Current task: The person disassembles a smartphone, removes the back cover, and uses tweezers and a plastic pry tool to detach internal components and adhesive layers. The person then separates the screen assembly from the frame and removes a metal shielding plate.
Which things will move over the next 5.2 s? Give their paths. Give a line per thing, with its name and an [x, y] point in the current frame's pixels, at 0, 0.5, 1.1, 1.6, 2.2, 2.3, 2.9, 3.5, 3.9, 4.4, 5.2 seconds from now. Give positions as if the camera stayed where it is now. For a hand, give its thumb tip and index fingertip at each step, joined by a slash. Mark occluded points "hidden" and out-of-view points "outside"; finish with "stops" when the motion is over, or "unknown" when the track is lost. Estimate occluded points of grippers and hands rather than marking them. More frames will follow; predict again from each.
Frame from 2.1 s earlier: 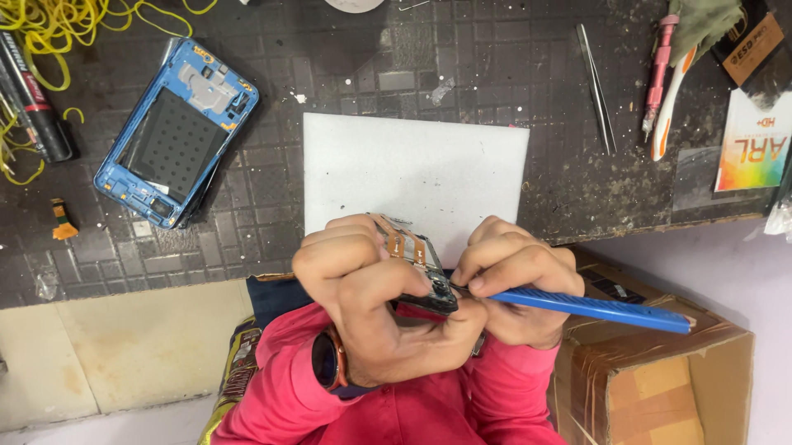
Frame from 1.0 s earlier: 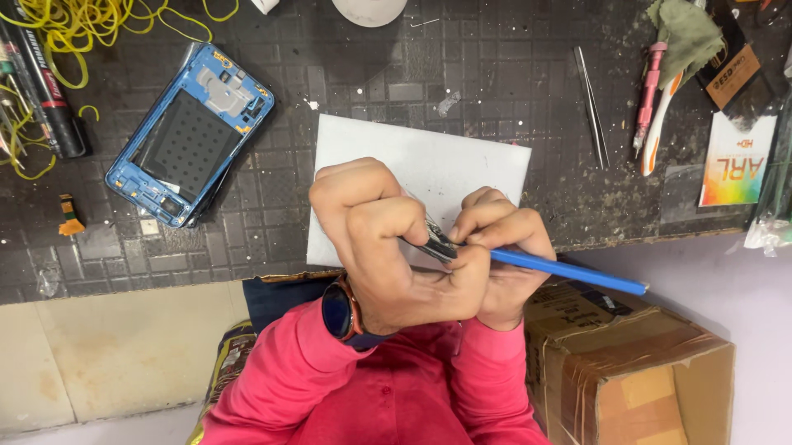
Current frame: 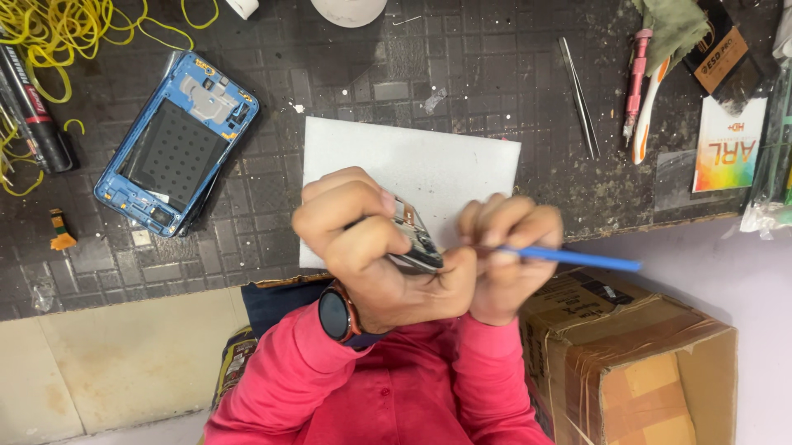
blue utility knife: [563, 257] [618, 124] [607, 100] [600, 113] stops
metal tweezers: [579, 98] [579, 98] [564, 94] [566, 122] [428, 287] [421, 288] [418, 305] [409, 369] [433, 275] [402, 317] [365, 257]
black phone frame with metal plate: [412, 235] [354, 222] [374, 209] [386, 204] [392, 207] [391, 207] [378, 200] [386, 203] [395, 206] [383, 198] [402, 211]
phone screen panel with tan backing: [406, 263] [330, 252] [372, 224] [386, 217] [392, 218] [391, 218] [364, 210] [364, 211] [361, 209] [358, 210] [365, 213]
left hand: [454, 229]/[396, 233] [362, 242]/[295, 219] [344, 214]/[301, 164] [359, 199]/[323, 161] [364, 202]/[333, 172] [365, 203]/[333, 174] [380, 208]/[346, 185] stops
right hand: [491, 240]/[510, 235] [601, 165]/[604, 171] [571, 137]/[591, 123] [617, 148]/[623, 154] [479, 327]/[512, 307] [471, 321]/[503, 305] [416, 296]/[437, 265] [402, 265]/[402, 270] [449, 254]/[479, 240] [401, 245]/[427, 260] [477, 253]/[514, 245]

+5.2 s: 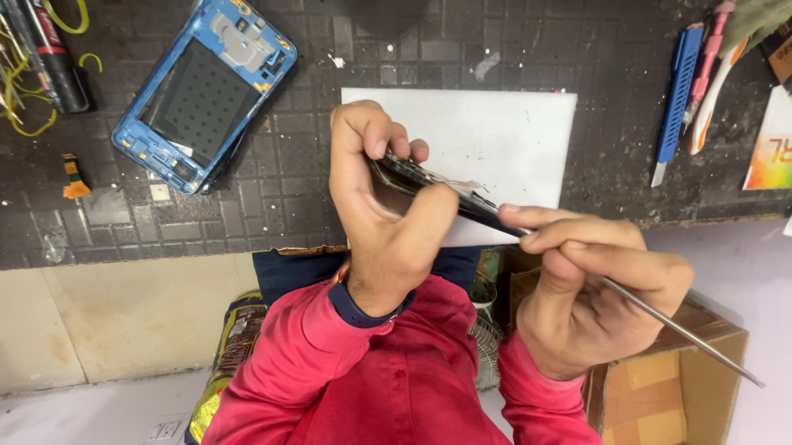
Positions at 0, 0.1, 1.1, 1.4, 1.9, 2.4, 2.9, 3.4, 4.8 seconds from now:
metal tweezers: [643, 305] [596, 329] [561, 310] [607, 266] [506, 345] [586, 294] [503, 353] [604, 299] [588, 282]
right hand: [545, 250]/[585, 244] [529, 262]/[560, 255] [508, 261]/[540, 251] [504, 228]/[531, 227] [457, 238]/[472, 257] [527, 260]/[547, 247] [481, 248]/[485, 262] [551, 261]/[577, 254] [520, 233]/[547, 237]

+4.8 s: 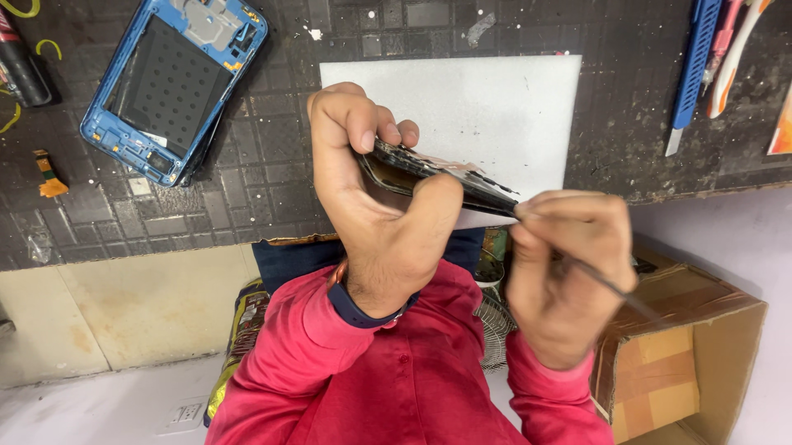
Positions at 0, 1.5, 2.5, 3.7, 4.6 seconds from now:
metal tweezers: [594, 274] [533, 320] [563, 217] [592, 289] [657, 345]
black phone frame with metal plate: [448, 173] [457, 177] [412, 204] [491, 234] [519, 225]
phone screen panel with tan backing: [406, 185] [460, 208] [356, 265] [484, 284] [504, 246]
left hand: [429, 178]/[379, 151] [427, 187]/[377, 160] [424, 256]/[343, 242] [545, 271]/[478, 253] [548, 236]/[509, 166]
right hand: [519, 220]/[549, 224] [512, 234]/[521, 249] [488, 215]/[531, 195] [502, 293]/[536, 227] [743, 435]/[691, 353]

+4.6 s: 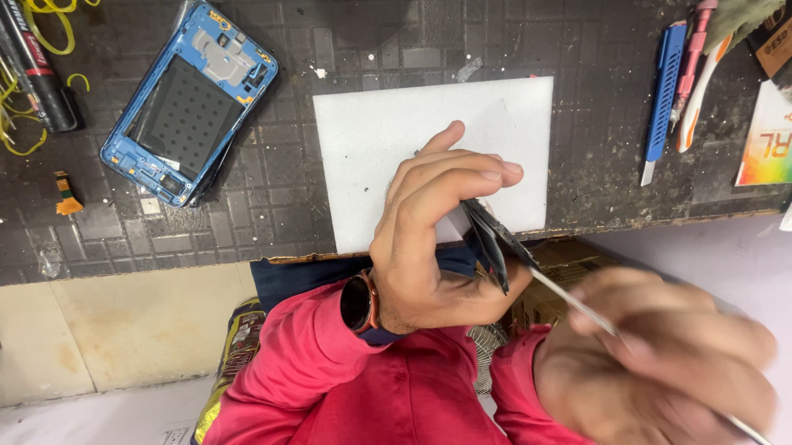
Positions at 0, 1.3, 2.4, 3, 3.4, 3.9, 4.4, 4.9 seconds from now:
metal tweezers: [619, 334] [494, 338] [485, 373] [673, 257] [496, 359] [645, 250] [588, 226] [584, 226]
black phone frame with metal plate: [497, 229] [483, 229] [474, 248] [505, 273] [482, 250] [491, 256] [495, 238] [486, 222]
phone screen panel with tan backing: [485, 247] [456, 242] [443, 249] [467, 266] [447, 287] [454, 257] [444, 259] [428, 273]
left hand: [525, 241]/[485, 177] [509, 240]/[471, 157] [511, 245]/[479, 172] [542, 246]/[479, 194] [557, 280]/[488, 198] [489, 232]/[461, 185] [460, 236]/[447, 192] [443, 243]/[422, 217]
right hand: [687, 405]/[648, 340] [461, 271]/[464, 289] [459, 277]/[458, 281] [558, 228]/[545, 226] [468, 250]/[471, 253] [525, 248]/[590, 257] [500, 221]/[552, 248] [493, 218]/[550, 244]

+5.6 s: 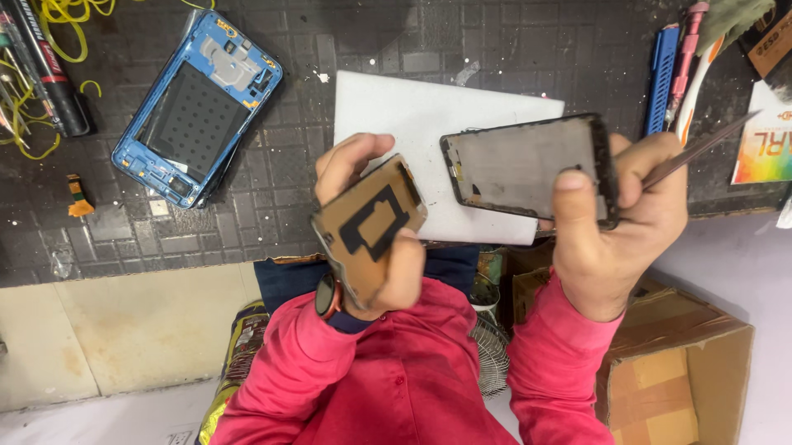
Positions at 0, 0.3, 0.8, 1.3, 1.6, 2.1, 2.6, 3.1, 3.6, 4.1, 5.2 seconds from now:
metal tweezers: [693, 152] [689, 154] [580, 160] [548, 225] [506, 251] [662, 94] [629, 2] [645, 85] [528, 131] [552, 162] [612, 228]
black phone frame with metal plate: [527, 171] [520, 165] [459, 169] [442, 174] [442, 174] [442, 174] [442, 174] [442, 174] [444, 172] [450, 189] [479, 214]
phone screen panel with tan backing: [369, 229] [299, 233] [287, 264] [363, 235] [403, 234] [557, 80] outside outside stops
left hand: [400, 230]/[366, 156] [323, 238]/[302, 165] [305, 271]/[299, 197] [357, 252]/[398, 162] [373, 204]/[427, 160] [339, 179]/[395, 173] [327, 178]/[379, 179] [316, 174]/[370, 178] [309, 178]/[356, 190] [261, 224]/[316, 224] [396, 241]/[359, 143]
right hand: [574, 170]/[619, 196] [599, 167]/[605, 178] [525, 170]/[540, 187] [508, 235]/[510, 217] [480, 265]/[467, 262] [636, 133]/[603, 151] [613, 13]/[590, 46] [618, 99]/[613, 73] [484, 207]/[527, 118] [503, 192]/[533, 173] [543, 221]/[570, 206]

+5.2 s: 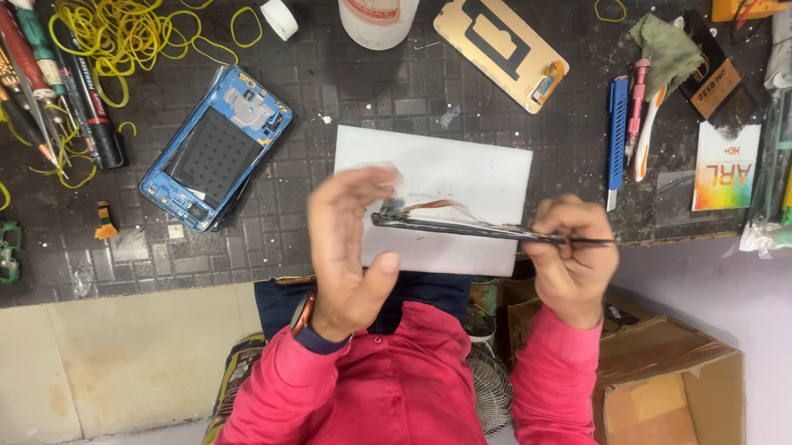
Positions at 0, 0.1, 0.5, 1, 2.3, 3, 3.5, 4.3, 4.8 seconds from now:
metal tweezers: [582, 242] [613, 250] [523, 254] [498, 182] [538, 203] [532, 254] [564, 225] [561, 193] [557, 190]
black phone frame with metal plate: [464, 227] [478, 227] [406, 195] [432, 171] [421, 185] stops
white foam pad: [429, 200] [429, 200] [429, 200] [408, 220] [424, 193] stops
left hand: [395, 249]/[364, 172] [389, 260]/[351, 166] [419, 230]/[418, 199] [425, 192]/[410, 176] [426, 202]/[411, 180] [429, 198]/[424, 178] [428, 197]/[423, 178] [432, 199]/[427, 179] [434, 199]/[423, 178]
right hand: [522, 238]/[546, 226] [545, 249]/[560, 237] [485, 265]/[483, 247] [513, 192]/[479, 209] [537, 206]/[515, 201] [514, 247]/[525, 239] [547, 239]/[554, 231] [523, 187]/[532, 186] [519, 185]/[525, 186]

